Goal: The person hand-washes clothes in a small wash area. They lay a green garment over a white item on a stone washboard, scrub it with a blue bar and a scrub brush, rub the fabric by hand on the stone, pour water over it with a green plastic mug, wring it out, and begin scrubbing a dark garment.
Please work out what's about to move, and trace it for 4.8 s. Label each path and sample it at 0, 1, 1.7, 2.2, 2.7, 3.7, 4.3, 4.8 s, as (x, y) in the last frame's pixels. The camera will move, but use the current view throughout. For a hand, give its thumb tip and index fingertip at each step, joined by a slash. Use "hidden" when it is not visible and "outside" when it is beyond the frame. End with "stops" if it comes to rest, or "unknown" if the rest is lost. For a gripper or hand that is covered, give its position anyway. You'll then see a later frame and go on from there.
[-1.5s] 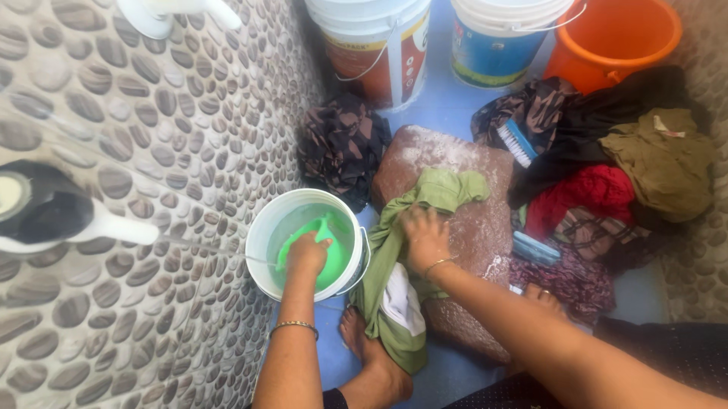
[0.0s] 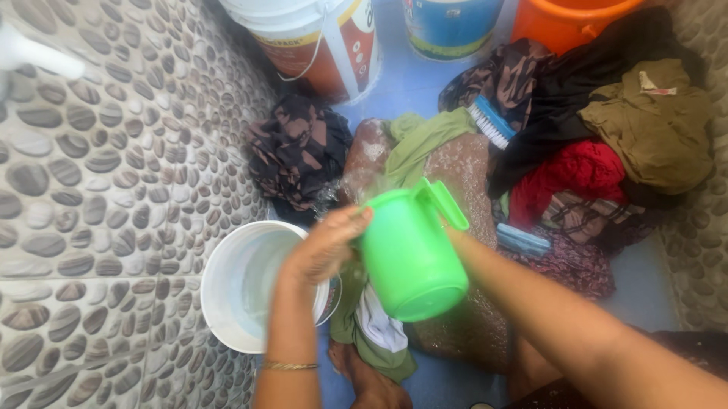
green garment with white lining: (392, 233) (394, 225) (413, 230) (418, 236) (420, 223) (410, 273) (406, 241) (407, 265)
green plastic mug: (412, 252) (266, 285) stops
blue soap bar: (523, 240) (509, 234) (408, 212) (404, 153) (420, 129) (509, 208) stops
left hand: (364, 214)/(382, 220) (380, 241)/(348, 223) (458, 286)/(426, 241) (438, 279)/(431, 277) (442, 270)/(429, 228) (435, 221)/(415, 189) (407, 170)/(385, 149) (416, 184)/(392, 158)
right hand: (390, 212)/(372, 215) (524, 248)/(511, 220) (416, 226)/(407, 194) (411, 181)/(411, 166) (421, 165)/(422, 149) (437, 198)/(442, 186) (409, 178)/(405, 156) (423, 202)/(417, 185)

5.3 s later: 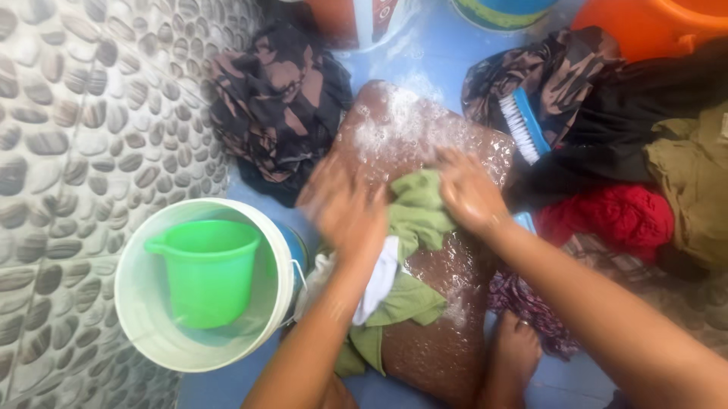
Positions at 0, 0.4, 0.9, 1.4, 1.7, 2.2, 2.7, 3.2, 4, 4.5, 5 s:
green garment with white lining: (392, 261) (373, 243) (372, 210) (406, 178) (410, 242) (426, 278) (416, 246) (435, 282) (441, 278) (453, 281) (454, 247)
left hand: (389, 191)/(362, 166) (377, 193)/(393, 210) (406, 177)/(384, 163) (416, 133)/(390, 98) (425, 204)/(409, 192) (428, 270)/(424, 263) (425, 212)/(402, 186) (380, 224)/(373, 198) (432, 262)/(425, 185) (442, 224)/(432, 198) (409, 228)/(384, 155)
right hand: (439, 178)/(432, 160) (418, 209)/(416, 203) (421, 178)/(432, 160) (427, 130)/(446, 107) (414, 214)/(414, 185) (434, 281)/(437, 252) (411, 222)/(426, 186) (433, 237)/(452, 215) (458, 247)/(455, 203) (455, 244)/(447, 196) (499, 187)/(479, 157)

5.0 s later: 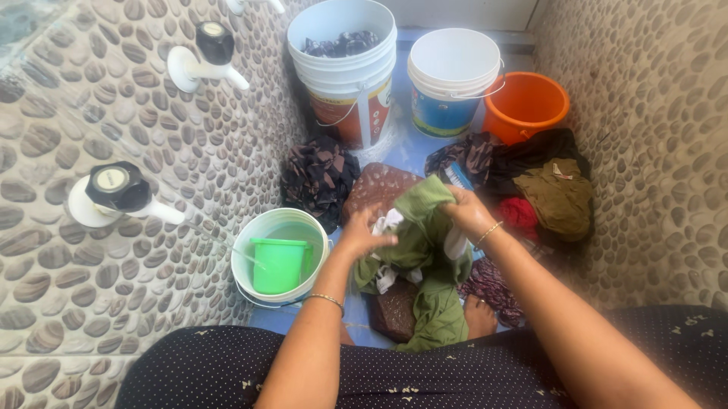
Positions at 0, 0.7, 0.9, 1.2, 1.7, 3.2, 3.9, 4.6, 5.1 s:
green garment with white lining: (423, 250) (419, 213) (423, 196) (425, 166) (499, 54) (384, 204) (425, 109) (413, 167) (407, 203)
left hand: (395, 242)/(377, 202) (413, 142)/(416, 104) (454, 128)/(442, 74) (473, 9)/outside (470, 33)/outside (414, 226)/(393, 208) (403, 232)/(390, 214) (397, 243)/(381, 222) (403, 257)/(392, 227)
right hand: (440, 207)/(427, 193) (452, 127)/(455, 112) (440, 95)/(448, 78) (390, 194)/(488, 109) (357, 126)/(412, 74) (403, 199)/(391, 202) (423, 190)/(430, 151) (537, 21)/outside (445, 222)/(443, 202)

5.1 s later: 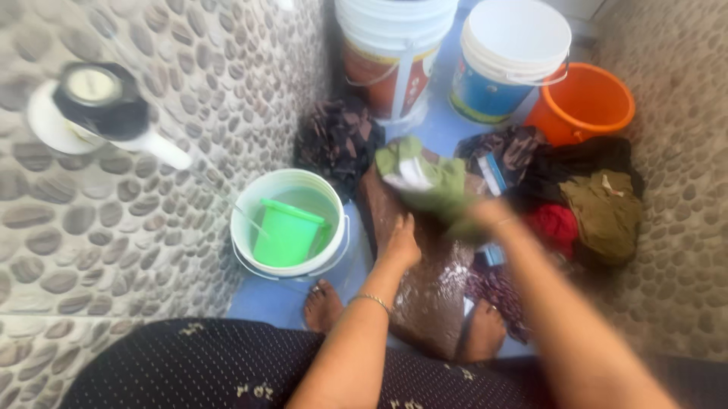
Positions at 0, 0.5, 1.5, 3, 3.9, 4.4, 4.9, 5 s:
green garment with white lining: (430, 187) hidden hidden (409, 199) (435, 178) (450, 166) (439, 141) (437, 136)
left hand: (415, 245)/(408, 211) (406, 236)/(393, 207) (419, 240)/(396, 203) (368, 228)/(383, 244) (395, 193)/(402, 196) (394, 199)/(390, 199) (392, 197)/(399, 208) (393, 198)/(392, 206)

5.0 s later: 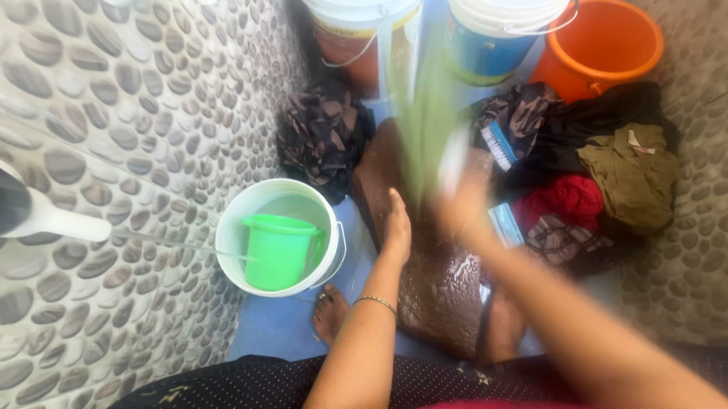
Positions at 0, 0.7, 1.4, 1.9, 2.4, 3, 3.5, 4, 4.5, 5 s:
green garment with white lining: (430, 114) hidden hidden (409, 180) (412, 205) (420, 209) (414, 235) (423, 257) (405, 242) (423, 107)
green plastic mug: (279, 252) (279, 252) (279, 252) (279, 252) (279, 252) (285, 239) (313, 152) (368, 131) (269, 244) (288, 239)
left hand: (392, 187)/(393, 193) (394, 190)/(403, 194) (395, 187)/(406, 190) (393, 191)/(395, 196) (298, 196)/(261, 183) (297, 238)/(274, 219) (288, 167)/(276, 137) (382, 157)/(395, 128) (273, 212)/(269, 202) (290, 232)/(282, 217)
right hand: (457, 169)/(453, 140) (561, 26)/outside unknown

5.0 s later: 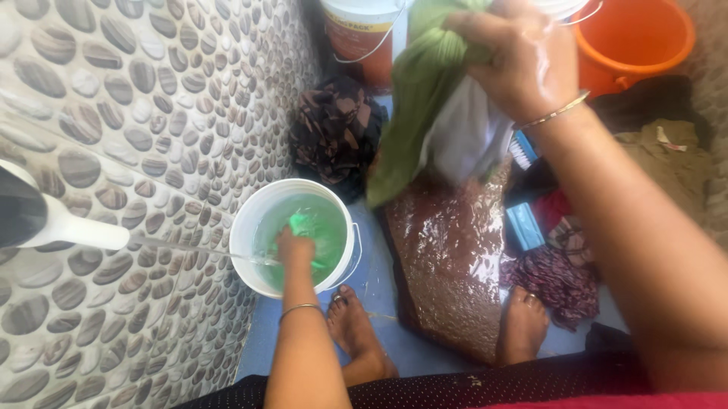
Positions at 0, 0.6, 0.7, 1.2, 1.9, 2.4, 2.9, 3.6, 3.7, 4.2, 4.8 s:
green garment with white lining: (444, 102) (444, 195) (445, 196) (461, 208) (442, 209) (435, 199) (427, 202) (436, 213) (439, 223) (441, 262) (439, 244)
green plastic mug: (300, 239) (296, 180) (317, 173) (395, 135) (303, 243) stops
left hand: (302, 232)/(293, 216) (277, 192)/(266, 159) (290, 180)/(281, 142) (403, 166)/(421, 135) (375, 156)/(353, 131) (439, 181)/(442, 196) (432, 183)/(408, 175) (432, 170)/(416, 175) (438, 182)/(422, 194) (437, 254)/(435, 258) (431, 204)/(409, 196)
right hand: (476, 62)/(459, 34) (406, 256)/(418, 254) (403, 221)/(409, 219) (430, 175)/(427, 172) (475, 166)/(492, 156) (458, 174)/(458, 172) (438, 178)/(451, 173) (435, 176)/(442, 170) (438, 182)/(441, 183) (445, 271)/(448, 270) (445, 207)/(464, 189)

